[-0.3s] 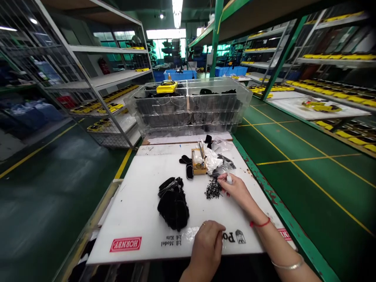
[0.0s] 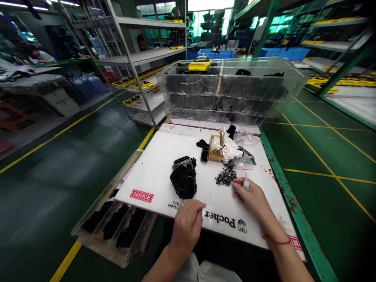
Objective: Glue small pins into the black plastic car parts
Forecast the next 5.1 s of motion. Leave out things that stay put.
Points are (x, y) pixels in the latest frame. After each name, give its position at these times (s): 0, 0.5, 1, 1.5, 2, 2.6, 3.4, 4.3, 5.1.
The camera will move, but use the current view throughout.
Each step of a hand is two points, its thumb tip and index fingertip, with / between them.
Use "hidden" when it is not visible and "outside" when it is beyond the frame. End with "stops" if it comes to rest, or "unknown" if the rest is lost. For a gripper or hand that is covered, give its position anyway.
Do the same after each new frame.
small white glue bottle: (246, 184) (254, 191) (244, 199) (232, 208) (232, 212) (242, 220) (252, 222) (248, 223) (254, 212)
black plastic car part: hidden (190, 189) (203, 207) (205, 207) (205, 208) (214, 210) (223, 212) (227, 210) (226, 208)
left hand: (198, 210)/(205, 207) (189, 196)/(188, 187) (200, 207)/(202, 201) (208, 212)/(202, 197) (209, 211)/(206, 203) (220, 213)/(216, 202) (228, 218)/(224, 205) (234, 215)/(229, 209) (234, 213)/(227, 206)

